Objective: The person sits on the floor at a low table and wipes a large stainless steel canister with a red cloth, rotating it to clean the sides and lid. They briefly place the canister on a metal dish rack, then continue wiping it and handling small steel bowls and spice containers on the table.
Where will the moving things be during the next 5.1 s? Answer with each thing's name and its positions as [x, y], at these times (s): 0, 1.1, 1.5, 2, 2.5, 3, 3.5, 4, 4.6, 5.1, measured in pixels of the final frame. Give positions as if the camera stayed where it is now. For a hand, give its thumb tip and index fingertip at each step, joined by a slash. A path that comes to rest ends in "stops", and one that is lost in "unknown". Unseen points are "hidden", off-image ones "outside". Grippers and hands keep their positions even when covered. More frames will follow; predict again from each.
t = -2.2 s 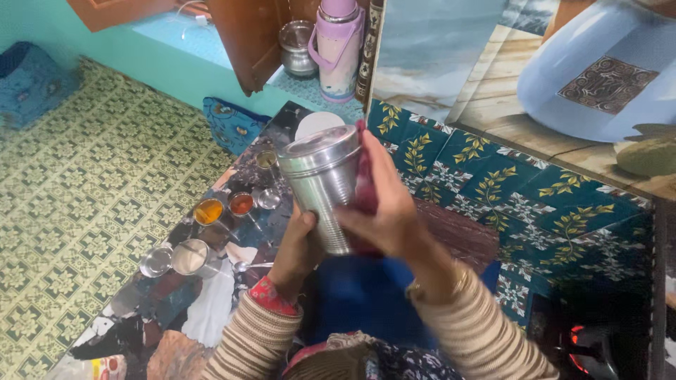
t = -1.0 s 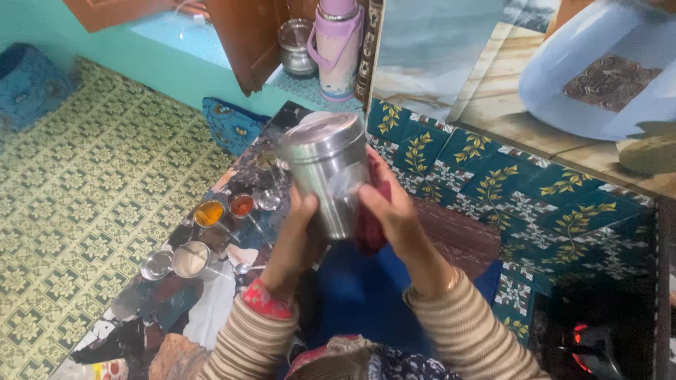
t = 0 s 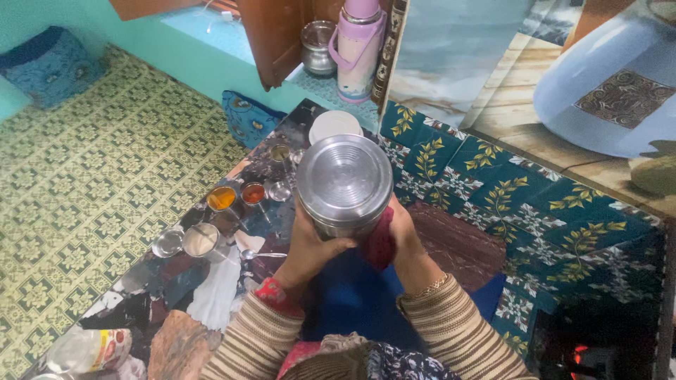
large stainless steel canister: [343, 187] [235, 245] [194, 242] [171, 239] [160, 256] [152, 249] [183, 256] [176, 251] [176, 248] [184, 261]
dark red cloth: [379, 241] [279, 225] [215, 229] [201, 231] [141, 239] [211, 245] [181, 246] [168, 209] [231, 239] [177, 241]
left hand: [355, 245]/[312, 176] [182, 265]/[220, 242] [132, 260]/[168, 225] [109, 261]/[147, 226] [119, 255]/[157, 221] [106, 273]/[125, 219] [133, 254]/[170, 226] [113, 259]/[157, 226] [135, 272]/[146, 228] [134, 260]/[173, 234]
right hand: [383, 187]/[365, 180] [267, 202]/[268, 194] [203, 220]/[200, 214] [192, 227]/[193, 220] [141, 282]/[121, 215] [186, 228]/[200, 190] [175, 284]/[160, 224] [168, 256]/[168, 201] [208, 215]/[215, 199] [173, 273]/[159, 217]

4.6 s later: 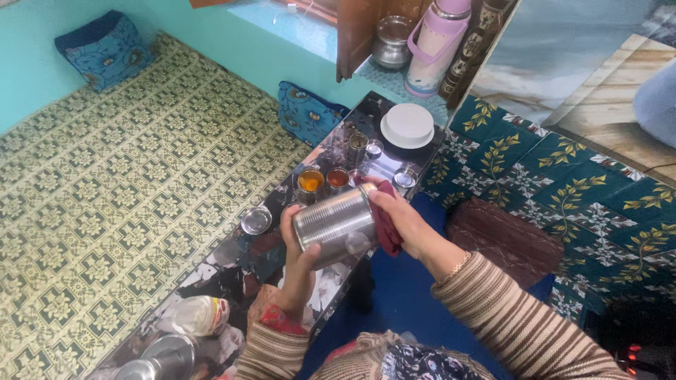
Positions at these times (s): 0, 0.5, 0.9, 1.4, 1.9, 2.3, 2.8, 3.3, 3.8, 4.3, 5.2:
large stainless steel canister: [337, 226] [335, 240] [336, 239] [326, 242] [358, 218] [308, 179] [339, 204] [322, 193] [368, 196] [398, 189] [382, 229]
dark red cloth: [386, 220] [375, 217] [385, 230] [365, 216] [397, 219] [338, 191] [383, 217] [360, 212] [415, 184] [465, 209] [440, 212]
left hand: [312, 247]/[296, 207] [295, 237]/[317, 214] [312, 257]/[296, 217] [291, 246]/[303, 222] [339, 252]/[326, 223] [320, 216]/[296, 187] [316, 220]/[315, 185] [329, 224]/[302, 179] [372, 216]/[331, 176] [383, 213]/[366, 173] [383, 251]/[328, 208]
right hand: [370, 196]/[360, 181] [368, 248]/[357, 194] [373, 207]/[359, 188] [358, 242]/[349, 194] [406, 189]/[377, 181] [325, 236]/[350, 168] [378, 185]/[355, 185] [344, 251]/[375, 181] [401, 208]/[405, 136] [459, 178]/[417, 169] [426, 218]/[381, 161]

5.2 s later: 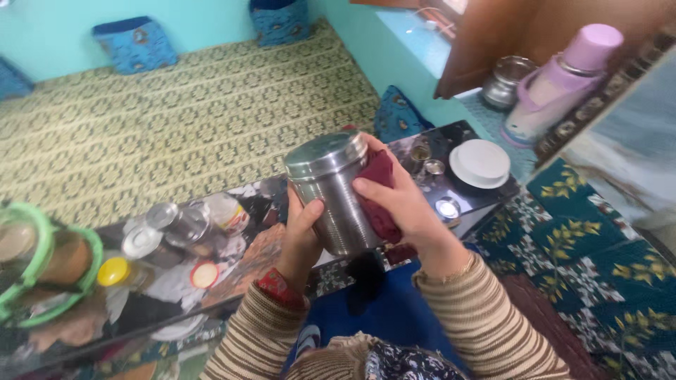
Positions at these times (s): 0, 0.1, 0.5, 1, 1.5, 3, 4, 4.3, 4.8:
large stainless steel canister: [335, 192] [311, 181] [274, 195] [213, 203] [106, 241] [34, 287] outside outside outside
dark red cloth: [379, 195] [349, 180] [335, 218] [252, 212] [173, 205] outside [13, 259] outside outside
left hand: [316, 199]/[307, 158] [302, 195]/[285, 155] [257, 212]/[248, 172] [209, 237]/[211, 199] [77, 282]/[102, 231] outside/[30, 288] outside outside outside/[0, 275]
right hand: [352, 184]/[355, 133] [327, 196]/[346, 134] [318, 199]/[301, 177] [243, 250]/[248, 182] [148, 180]/[155, 163] outside [5, 301]/outside outside outside

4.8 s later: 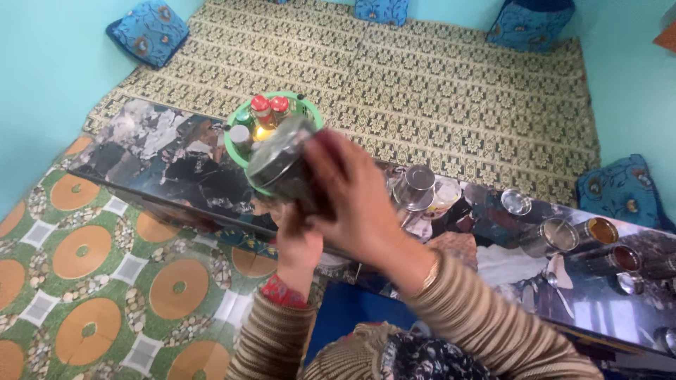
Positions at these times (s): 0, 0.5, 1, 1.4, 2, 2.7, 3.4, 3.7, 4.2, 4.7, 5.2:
large stainless steel canister: [286, 164] [300, 185] [228, 210] [133, 309] outside outside [13, 332] [63, 239] [80, 157] [130, 170] [137, 150]
dark red cloth: [322, 169] [354, 190] [289, 202] [195, 278] outside outside [89, 308] [137, 240] [126, 170] [201, 188] [159, 169]
left hand: [288, 203]/[299, 175] [273, 213]/[282, 179] [238, 257]/[213, 211] [156, 356]/[113, 317] outside outside outside [50, 291]/[46, 222] [72, 196]/[72, 152] [78, 193]/[132, 145] [100, 186]/[148, 135]
right hand: [312, 222]/[316, 150] [340, 194]/[325, 157] [280, 249]/[266, 178] [208, 319]/[161, 255] outside outside [52, 361]/[42, 274] [132, 293]/[110, 196] [124, 220]/[104, 128] [179, 168]/[194, 143] [138, 197]/[155, 117]

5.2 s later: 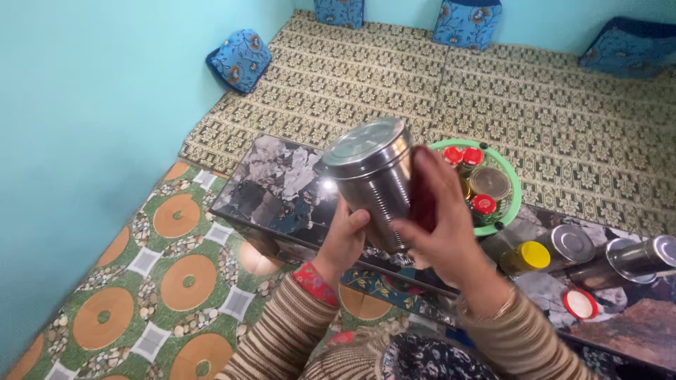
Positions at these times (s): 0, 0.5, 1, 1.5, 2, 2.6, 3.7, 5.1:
large stainless steel canister: [373, 182] [383, 142] [430, 147] [419, 152] [429, 132] [410, 124] [377, 161] [206, 144]
dark red cloth: [420, 198] [424, 164] [486, 150] [481, 170] [479, 156] [453, 136] [427, 163] [242, 157]
left hand: [363, 213]/[364, 167] [388, 183]/[381, 151] [418, 169]/[417, 145] [399, 170]/[405, 151] [430, 165]/[421, 136] [413, 163]/[410, 140] [365, 190]/[353, 153] [166, 159]/[179, 137]
right hand: [394, 223]/[421, 154] [406, 211]/[421, 146] [459, 183]/[476, 116] [476, 165]/[459, 138] [449, 191]/[481, 131] [430, 179]/[461, 111] [413, 130]/[385, 120] [214, 154]/[235, 118]

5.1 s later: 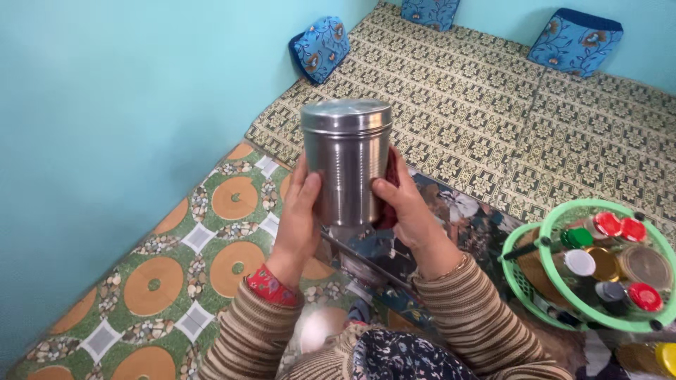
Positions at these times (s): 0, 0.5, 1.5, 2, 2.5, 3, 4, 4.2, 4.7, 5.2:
large stainless steel canister: [346, 161] [357, 123] [283, 74] [302, 110] [300, 119] [282, 91] [300, 125] [296, 111] [324, 135] [357, 140]
dark red cloth: [390, 185] [404, 145] [301, 81] [326, 151] [318, 95] [280, 102] [322, 127] [310, 111] [341, 176] [411, 167]
left hand: [312, 176]/[310, 146] [327, 135]/[341, 105] [261, 102]/[284, 72] [256, 110]/[294, 99] [259, 125]/[306, 120] [256, 120]/[291, 102] [258, 131]/[307, 112] [264, 122]/[296, 101] [287, 135]/[323, 131] [328, 173]/[356, 141]
right hand: [372, 181]/[379, 136] [380, 159]/[396, 101] [268, 134]/[296, 56] [303, 137]/[339, 102] [279, 106]/[328, 57] [256, 144]/[267, 78] [296, 105]/[334, 64] [277, 136]/[322, 77] [326, 155]/[355, 127] [394, 176]/[410, 157]

